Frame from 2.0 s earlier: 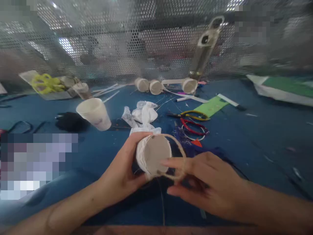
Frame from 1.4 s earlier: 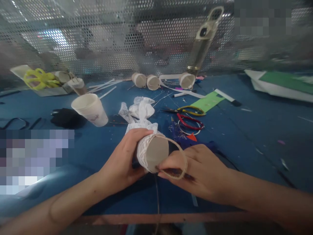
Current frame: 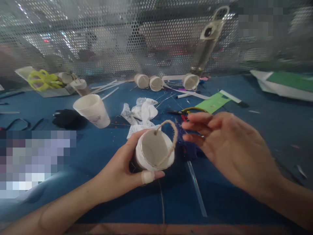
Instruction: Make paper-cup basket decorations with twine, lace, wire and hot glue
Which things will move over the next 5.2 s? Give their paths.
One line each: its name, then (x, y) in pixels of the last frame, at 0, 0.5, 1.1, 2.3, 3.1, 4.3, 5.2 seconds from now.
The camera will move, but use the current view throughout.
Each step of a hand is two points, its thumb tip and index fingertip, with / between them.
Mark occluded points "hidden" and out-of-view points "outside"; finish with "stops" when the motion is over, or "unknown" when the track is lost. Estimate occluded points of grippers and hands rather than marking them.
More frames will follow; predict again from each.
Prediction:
twine-wrapped cup basket with lace trim and handle: (155, 151) (160, 168) (150, 149) (164, 170) (154, 159) (152, 160) (155, 157)
left hand: (162, 174)/(156, 132) (161, 207)/(166, 152) (156, 169)/(156, 137) (166, 207)/(170, 153) (160, 179)/(157, 137) (151, 166)/(157, 139) (156, 176)/(152, 135)
right hand: (219, 116)/(211, 131) (201, 131)/(203, 138) (218, 172)/(208, 190) (182, 148)/(175, 153) (181, 153)/(177, 148) (184, 185)/(162, 192) (184, 153)/(180, 143)

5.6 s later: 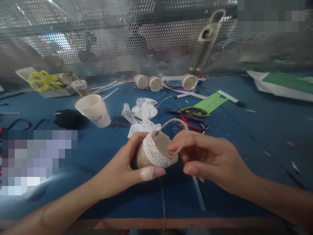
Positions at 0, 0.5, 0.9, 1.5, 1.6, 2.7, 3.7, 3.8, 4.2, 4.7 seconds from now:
twine-wrapped cup basket with lace trim and handle: (156, 151) (157, 151) (157, 153) (163, 166) (165, 171) (167, 176) (165, 175) (166, 176) (165, 176) (163, 174)
left hand: (162, 170)/(156, 138) (168, 167)/(159, 140) (168, 172)/(160, 138) (166, 194)/(168, 149) (167, 204)/(170, 154) (171, 215)/(172, 158) (171, 211)/(171, 158) (173, 215)/(172, 159) (172, 214)/(171, 160) (168, 206)/(171, 153)
right hand: (177, 172)/(172, 155) (174, 165)/(175, 160) (172, 170)/(175, 163) (176, 143)/(175, 136) (172, 150)/(169, 145) (174, 153)/(171, 157) (174, 155)/(168, 156) (174, 155)/(169, 156) (176, 156)/(170, 156) (177, 154)/(178, 158)

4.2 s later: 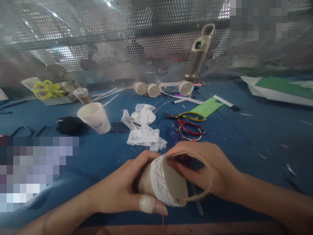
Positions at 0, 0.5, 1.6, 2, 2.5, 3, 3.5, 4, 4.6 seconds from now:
left hand: (168, 216)/(168, 164) (164, 209)/(167, 158) (165, 210)/(169, 159) (167, 211)/(168, 160) (166, 208)/(168, 158) (164, 204)/(166, 158) (164, 205)/(167, 159) (164, 204)/(167, 158) (164, 201)/(166, 157)
right hand: (172, 161)/(166, 161) (173, 159)/(174, 163) (174, 163)/(175, 165) (175, 162)/(177, 166) (176, 161)/(178, 166) (174, 162)/(178, 166) (175, 162)/(178, 165) (175, 161)/(178, 166) (175, 159)/(177, 164)

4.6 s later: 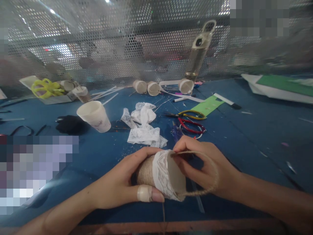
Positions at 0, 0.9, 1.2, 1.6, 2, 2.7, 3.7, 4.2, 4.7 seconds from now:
twine-wrapped cup basket with lace trim and handle: (161, 174) (160, 168) (157, 162) (155, 164) (153, 170) (147, 163) (151, 162) (153, 161) (155, 162)
left hand: (165, 199)/(166, 155) (156, 185)/(163, 151) (138, 155)/(156, 146) (142, 154)/(158, 146) (148, 158)/(155, 151) (153, 185)/(152, 147) (158, 184)/(150, 145) (145, 165)/(154, 148) (145, 165)/(155, 150)
right hand: (176, 157)/(177, 162) (176, 159)/(174, 160) (177, 151)/(171, 156) (175, 160)/(171, 153) (173, 164)/(173, 168) (195, 151)/(182, 161) (191, 154)/(185, 156) (164, 182)/(171, 181) (165, 177)/(175, 182)

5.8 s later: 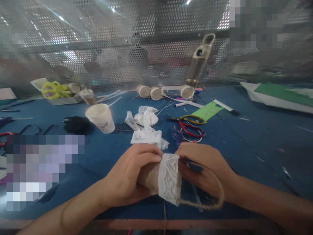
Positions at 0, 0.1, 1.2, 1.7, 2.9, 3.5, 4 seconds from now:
twine-wrapped cup basket with lace trim and handle: (160, 178) (161, 178) (179, 126) (165, 86) stops
white paper cup with red print: (100, 116) (100, 116) (100, 116) (100, 116) (106, 113) (142, 111) (157, 141)
left hand: (154, 185)/(162, 160) (153, 183)/(162, 160) (157, 174)/(160, 173) (155, 180)/(158, 184) (153, 172)/(154, 173) (133, 138)/(133, 129) (130, 142)/(140, 134)
right hand: (175, 158)/(182, 171) (175, 157)/(180, 169) (199, 100)/(191, 112) (174, 65)/(165, 78) (109, 121)/(116, 120) (149, 108)/(150, 113) (173, 150)/(168, 152)

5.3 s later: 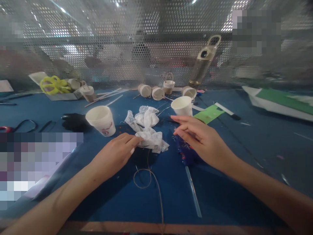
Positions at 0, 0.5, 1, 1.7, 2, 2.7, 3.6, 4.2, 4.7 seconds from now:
white paper cup with red print: (182, 108) (190, 106) stops
blue hot glue gun: (188, 154) (188, 154) (186, 155) (212, 131) (219, 130) stops
white lace strip: (152, 140) (150, 140) (149, 140) (147, 140) (150, 141) (150, 141) (153, 137) (162, 152) (153, 151)
loose length of jute twine: (150, 173) (150, 173) (150, 173) (150, 173) (150, 173) (151, 173) (160, 168) (163, 184) (162, 169)
left hand: (132, 145)/(141, 142) (129, 144)/(134, 140) (117, 147)/(129, 139) (120, 151)/(128, 141) (126, 160)/(137, 156) (137, 164)/(147, 157) (140, 162)/(150, 150) (136, 161)/(153, 151) (143, 136)/(155, 123)
right hand: (178, 131)/(175, 137) (191, 135)/(192, 139) (197, 159)/(185, 149) (203, 138)/(200, 125) (163, 168)/(148, 164) (152, 170)/(151, 168) (162, 147)/(157, 148) (171, 180)/(157, 187) (168, 170)/(159, 175)

